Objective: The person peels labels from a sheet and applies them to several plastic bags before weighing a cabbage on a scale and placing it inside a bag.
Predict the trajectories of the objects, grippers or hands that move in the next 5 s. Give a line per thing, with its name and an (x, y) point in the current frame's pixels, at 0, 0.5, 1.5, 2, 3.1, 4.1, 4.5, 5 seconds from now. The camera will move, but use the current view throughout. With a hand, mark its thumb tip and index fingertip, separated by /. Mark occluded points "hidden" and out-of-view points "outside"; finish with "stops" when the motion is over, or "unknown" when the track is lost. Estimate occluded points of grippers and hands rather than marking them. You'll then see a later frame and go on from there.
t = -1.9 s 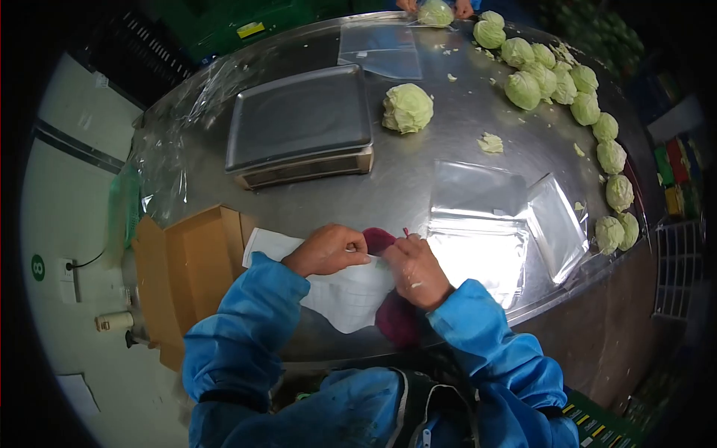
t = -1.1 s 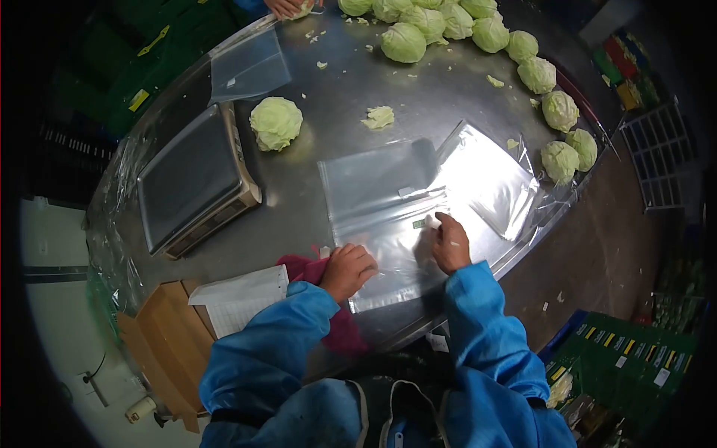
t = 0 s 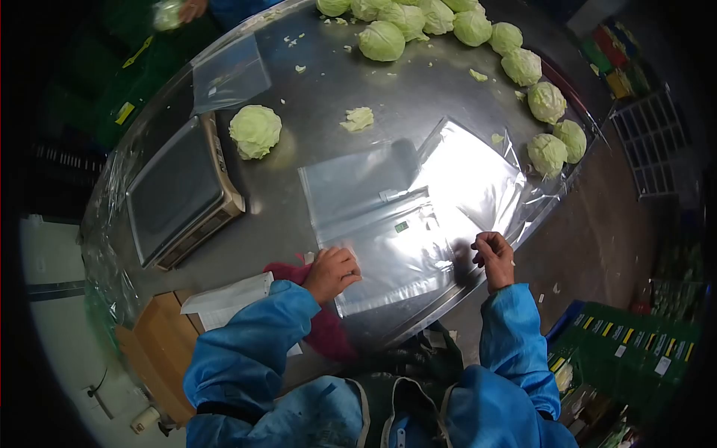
white sheet of green labels: (233, 308) (233, 308) (227, 326) (238, 349) (216, 309) (222, 346) (250, 369) (227, 375)
left hand: (358, 282)/(356, 275) (352, 255)/(351, 259) (210, 307)/(194, 291) (180, 353)/(208, 348) (194, 354)/(172, 333) (185, 357)/(177, 354) (213, 360)/(205, 356) (220, 355)/(217, 354)
right hand: (478, 240)/(477, 240) (473, 262)/(470, 263) (252, 290)/(263, 296) (309, 347)/(297, 340) (309, 270)/(312, 274) (313, 315)/(316, 305) (301, 352)/(285, 296) (219, 366)/(211, 354)

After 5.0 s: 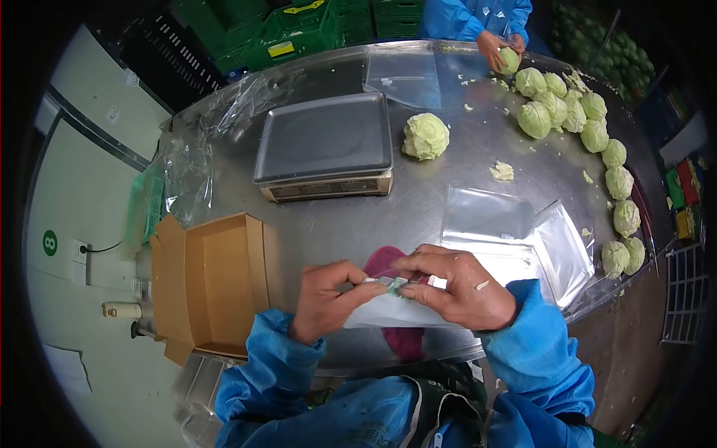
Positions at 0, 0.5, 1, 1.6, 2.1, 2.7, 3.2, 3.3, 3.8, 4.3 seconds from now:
white sheet of green labels: (390, 305) (378, 292) (393, 244) stops
small green label strip: (395, 287) (478, 278) (510, 273) (558, 300) hidden hidden (533, 296) (531, 296) (533, 301) (558, 299)
left hand: (380, 287)/(371, 286) (350, 246)/(354, 264) (360, 249)/(353, 229) (473, 255)/(470, 259) (464, 300)/(474, 286) (466, 288)/(466, 285) (467, 212)/(466, 218) (466, 208)/(469, 218) (473, 239)/(472, 240) (468, 280)/(452, 275)
right hand: (405, 290)/(402, 276) (398, 301)/(386, 282) (516, 272)/(514, 274) (561, 279)/(556, 288) (515, 262)/(517, 259) (518, 264)/(528, 260) (538, 276)/(535, 278) (535, 275)/(532, 278) (539, 279)/(535, 283) (569, 282)/(565, 284)

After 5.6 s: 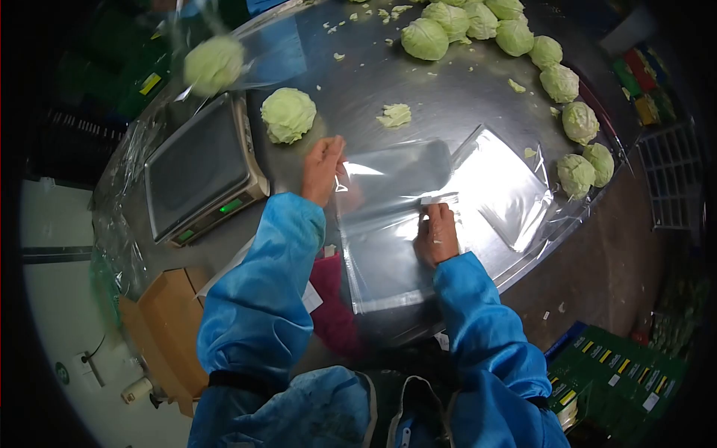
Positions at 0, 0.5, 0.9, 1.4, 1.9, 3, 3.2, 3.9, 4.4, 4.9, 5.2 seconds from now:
pile of labelled clear bags: (394, 175) (394, 175) (394, 175) (394, 175) (390, 180) (411, 142) (350, 114) (332, 152) outside (227, 4) (266, 74)
flat clear plastic bags: (394, 258) (394, 258) (394, 258) (394, 258) (394, 258) (394, 258) (394, 258) (446, 107) hidden hidden hidden
left hand: (343, 145)/(342, 147) (351, 167)/(350, 146) (343, 209)/(343, 188) (341, 199)/(323, 160) (350, 193)/(320, 169) (361, 170)/(357, 163) (309, 141)/(302, 132) (320, 156)/(319, 151) outside (210, 11)/(199, 15) (254, 70)/(250, 73)
right hand: (428, 224)/(425, 208) (419, 266)/(420, 252) (422, 260)/(423, 250) (405, 190)/(416, 193) (423, 248)/(419, 220) (461, 187)/(454, 173) (453, 173)/(445, 170) (487, 69)/(483, 67) (501, 145)/(495, 145) (499, 162)/(496, 163) (502, 162)/(500, 164)

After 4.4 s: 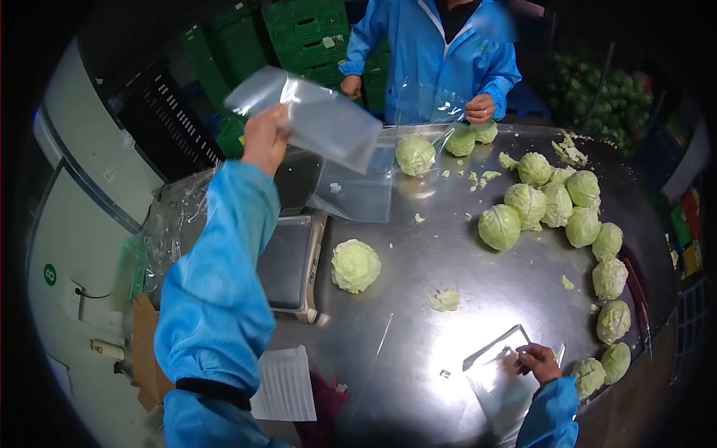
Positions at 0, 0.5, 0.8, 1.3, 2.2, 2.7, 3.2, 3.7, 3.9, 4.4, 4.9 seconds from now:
pile of labelled clear bags: (305, 118) (337, 118) (353, 198) (361, 185) stops
single clear plastic bag: hidden hidden hidden hidden (415, 404) (415, 404) (419, 394) (416, 306) (376, 194) (372, 191) hidden
left hand: (281, 106)/(283, 106) (320, 122)/(309, 119) (343, 193)/(339, 192) (336, 185)/(341, 191) (408, 407)/(406, 383) (385, 408)/(373, 385) (388, 395)/(383, 384) (388, 289)/(376, 265) (351, 187)/(331, 171) (377, 205)/(357, 202) (470, 381)/(483, 350)
right hand: (522, 356)/(518, 353) (513, 370)/(511, 367) (516, 371)/(515, 369) (535, 386)/(534, 383) (533, 387)/(547, 372) (487, 415)/(492, 403) (428, 433)/(425, 427) (514, 380)/(517, 374) (524, 380)/(525, 380) (536, 388)/(547, 374) (531, 383)/(537, 376)

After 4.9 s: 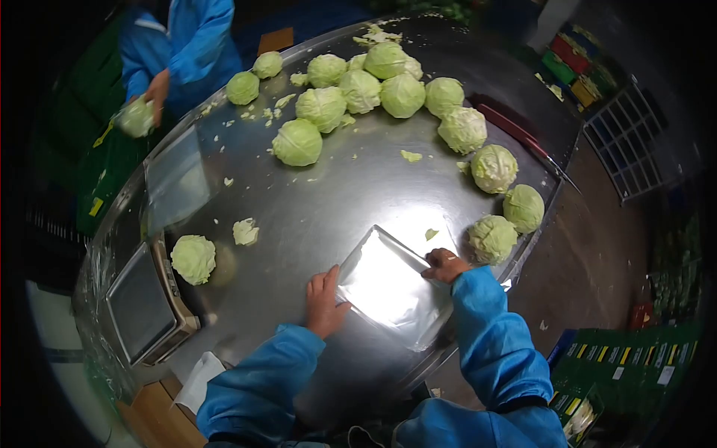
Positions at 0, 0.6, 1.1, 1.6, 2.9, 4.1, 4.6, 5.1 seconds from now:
shiny stack of clear plastic bags: (394, 286) (367, 333) (322, 361) (331, 359) (338, 373) (328, 333) (323, 340) (330, 332)
single clear plastic bag: hidden (498, 296) (498, 296) (431, 314) (324, 281) (285, 328) stops
left hand: (349, 304)/(337, 269) (340, 326)/(347, 304) (286, 371)/(283, 356) (299, 371)/(296, 361) (318, 393)/(317, 384) (312, 373)/(305, 360) stops
right hand: (424, 275)/(429, 263) (427, 328)/(421, 311) (437, 333)/(443, 310) (415, 329)/(415, 327) (302, 275)/(303, 269) (356, 343)/(350, 313) (308, 386)/(305, 383) (319, 395)/(306, 382)

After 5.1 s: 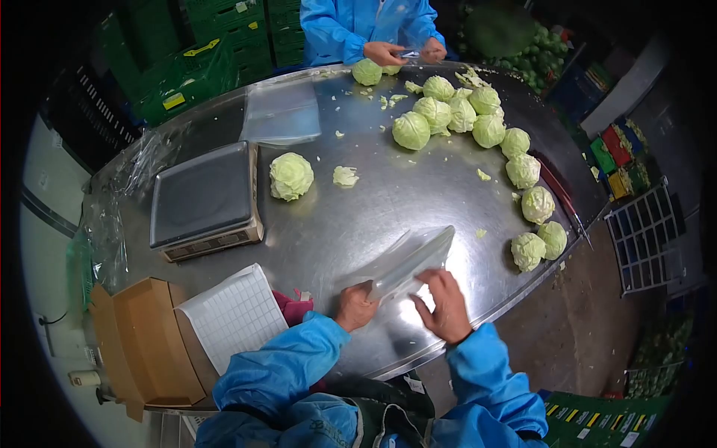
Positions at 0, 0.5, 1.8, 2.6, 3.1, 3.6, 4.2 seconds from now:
white sheet of green labels: (235, 316) (235, 316) (235, 316) (236, 320) (252, 305) (303, 342) (300, 326)
shiny stack of clear plastic bags: (412, 267) (391, 296) (394, 314) (401, 310) stops
left hand: (383, 295)/(380, 288) (382, 309)/(381, 290) (357, 320)/(341, 310) (228, 300)/(213, 280) (214, 331)/(211, 328) (265, 383)/(267, 377) (293, 445)/(289, 438)
right hand: (412, 300)/(415, 278) (418, 301)/(414, 290) (426, 288)/(428, 273) (436, 284)/(444, 269) (364, 273)/(328, 293) (378, 338)/(370, 348) (361, 385)/(359, 389)

